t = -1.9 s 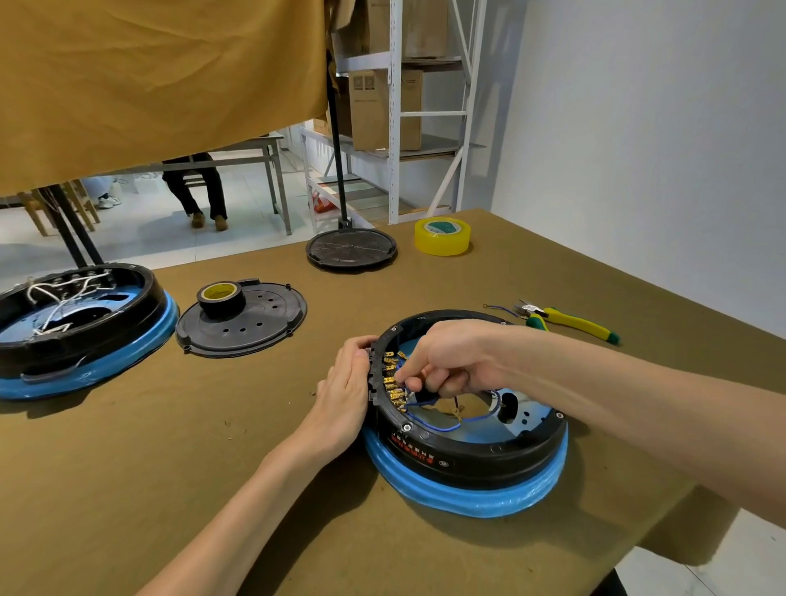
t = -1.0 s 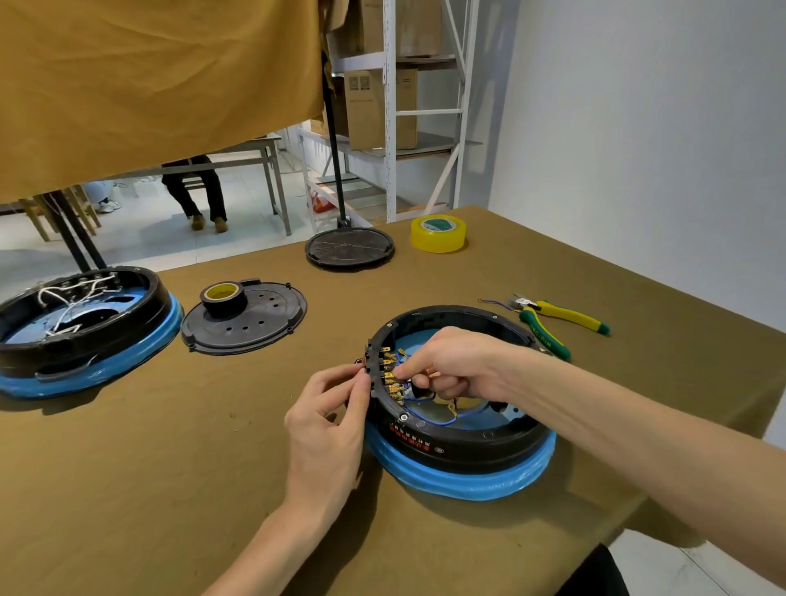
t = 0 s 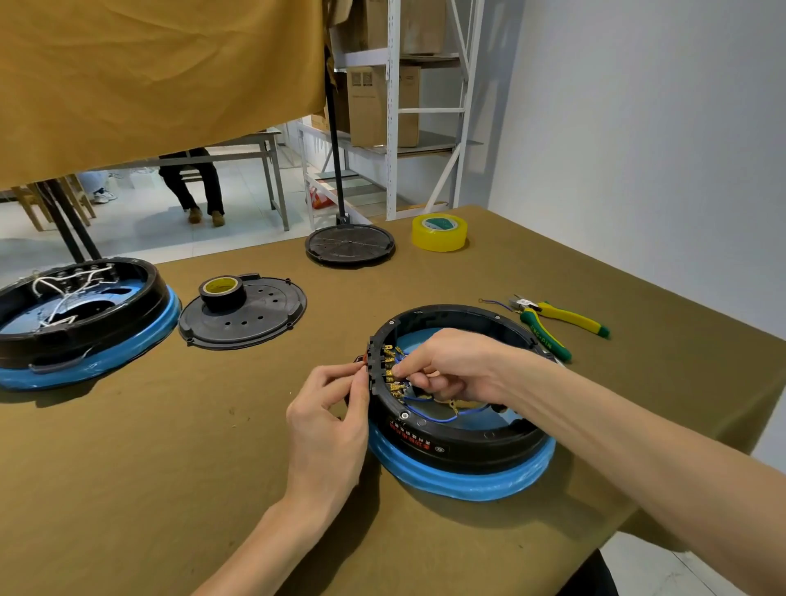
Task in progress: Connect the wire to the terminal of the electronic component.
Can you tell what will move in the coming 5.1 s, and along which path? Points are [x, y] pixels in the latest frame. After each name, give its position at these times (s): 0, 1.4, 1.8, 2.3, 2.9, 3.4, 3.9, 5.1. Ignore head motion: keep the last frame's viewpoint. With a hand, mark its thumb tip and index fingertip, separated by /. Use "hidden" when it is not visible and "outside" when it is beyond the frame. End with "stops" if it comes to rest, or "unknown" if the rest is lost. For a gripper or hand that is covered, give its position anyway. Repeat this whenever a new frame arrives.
blue wire with brass terminals: hidden [410, 367] [414, 364] [411, 364] [410, 363] [414, 362] [417, 347] [426, 355]
left hand: [362, 376]/[376, 364] [371, 348]/[381, 332] [373, 347]/[385, 332] [374, 345]/[384, 328] [368, 346]/[366, 316] [374, 346]/[369, 325] [369, 354]/[380, 346] [368, 351]/[370, 331]
right hand: [395, 376]/[397, 381] [395, 354]/[397, 359] [400, 356]/[401, 364] [395, 353]/[399, 362] [389, 352]/[392, 358] [394, 352]/[397, 357] [394, 357]/[392, 359] [408, 352]/[413, 353]

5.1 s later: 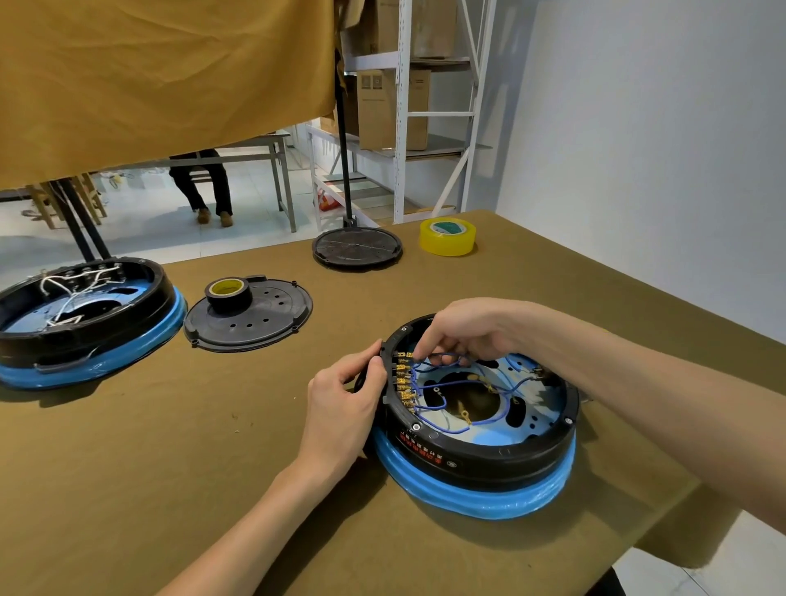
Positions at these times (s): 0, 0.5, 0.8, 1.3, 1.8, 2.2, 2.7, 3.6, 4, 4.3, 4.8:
yellow and green cutting pliers: [559, 322] [559, 322] [559, 322] [559, 322] [565, 302] [513, 333] [493, 374] [470, 361] [469, 369] [468, 379] [490, 374]
left hand: [374, 358]/[377, 337] [373, 355]/[379, 337] [375, 356]/[379, 337] [401, 350]/[395, 336] [398, 349]/[397, 340] [394, 346]/[396, 338] [384, 341]/[396, 339] stops
right hand: [416, 359]/[421, 360] [407, 358]/[412, 361] [406, 358]/[411, 360] [506, 286]/[508, 287] [541, 294]/[560, 314] [455, 299]/[462, 364] [447, 344]/[470, 403] [433, 340]/[465, 393] [430, 342]/[461, 397] [430, 347]/[456, 400] [448, 343]/[478, 406]

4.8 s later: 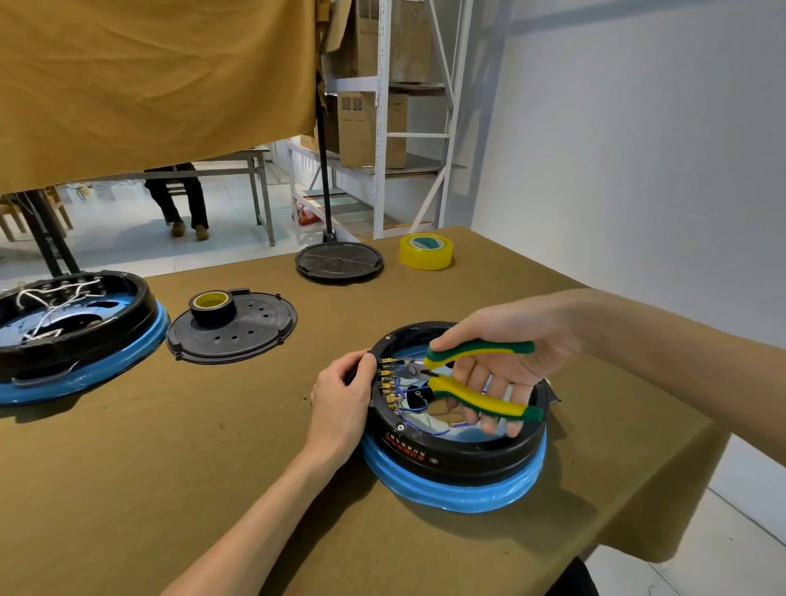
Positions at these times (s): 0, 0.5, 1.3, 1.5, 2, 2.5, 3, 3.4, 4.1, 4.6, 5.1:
yellow and green cutting pliers: [467, 374] [536, 318] [549, 335] stops
short blue wire with brass terminals: [491, 318] [491, 318] [491, 318] [491, 318] [491, 318] [491, 318] [491, 318] [491, 318] [491, 318] [487, 312] [503, 334]
left hand: [370, 352]/[378, 350] [368, 352]/[378, 349] [368, 352]/[384, 350] [368, 352]/[384, 350] [369, 353]/[385, 351] [364, 351]/[376, 342] [365, 352]/[381, 349] [367, 350]/[380, 345] [382, 354]/[382, 330] [379, 354]/[387, 338] [479, 349]/[486, 343]
right hand: [428, 349]/[457, 408] [520, 317]/[550, 334] [402, 356]/[394, 356] [399, 354]/[394, 356] [391, 354]/[389, 355] [388, 354]/[385, 356] [395, 355]/[391, 348] [423, 350]/[419, 351] [517, 313]/[506, 315] [492, 315]/[494, 319] [479, 336]/[491, 325]

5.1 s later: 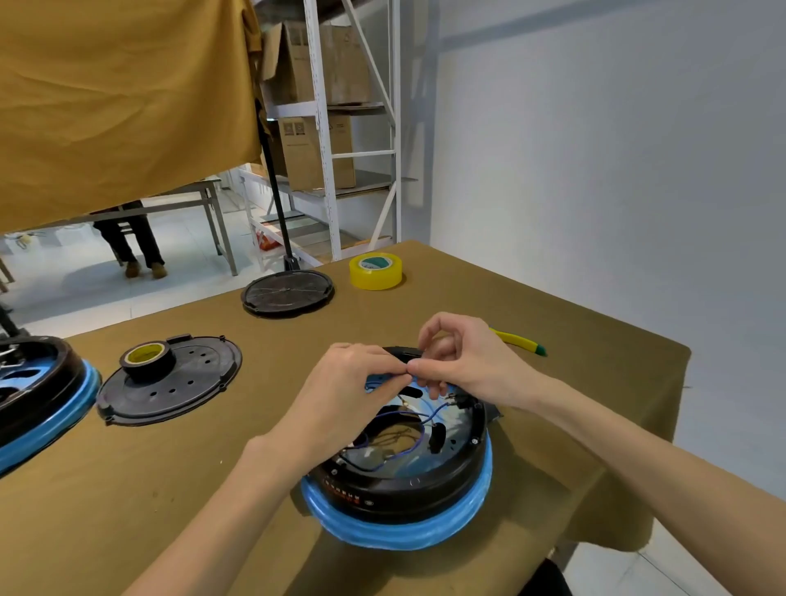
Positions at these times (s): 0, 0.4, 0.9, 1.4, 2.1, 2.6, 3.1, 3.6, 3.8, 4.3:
short blue wire with brass terminals: [407, 372] [396, 366] [413, 370] [415, 371] [421, 374] [421, 374] [424, 376] [421, 377] [423, 382] [423, 387]
left hand: [409, 378]/[418, 370] [402, 373]/[409, 372] [426, 380]/[429, 384] [434, 381]/[439, 384] [435, 383]/[437, 390] [434, 382]/[438, 388] [431, 389]/[425, 395] [435, 383]/[435, 392] [436, 386]/[433, 391] [440, 388]/[433, 388]
right hand: [409, 364]/[422, 350] [429, 355]/[435, 359] [438, 350]/[419, 360] [433, 350]/[415, 357] [433, 350]/[417, 357] [435, 351]/[418, 357] stops

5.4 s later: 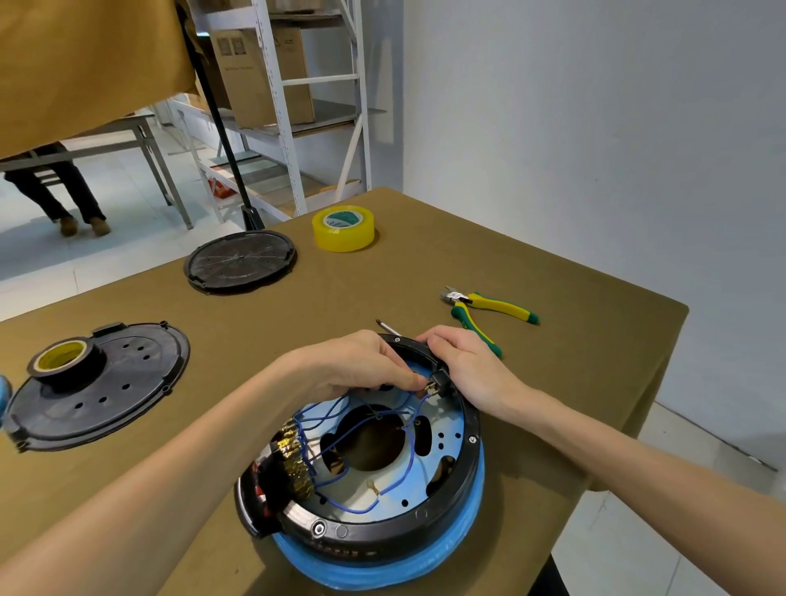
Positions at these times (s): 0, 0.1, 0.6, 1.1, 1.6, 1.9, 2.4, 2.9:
short blue wire with brass terminals: [409, 387] [410, 388] [412, 388] [410, 390] [392, 391] stops
left hand: [429, 384]/[420, 396] [428, 386]/[419, 397] [427, 387]/[420, 392] [426, 376]/[418, 390] [332, 368]/[348, 357] [272, 405]/[280, 386] [253, 450]/[266, 425] [255, 461]/[242, 437]
right hand: [430, 335]/[409, 351] [431, 334]/[410, 351] [428, 334]/[410, 352] [426, 343]/[408, 349] [435, 358]/[416, 354] [417, 342]/[405, 336] [450, 370]/[437, 357] [431, 381]/[421, 354]

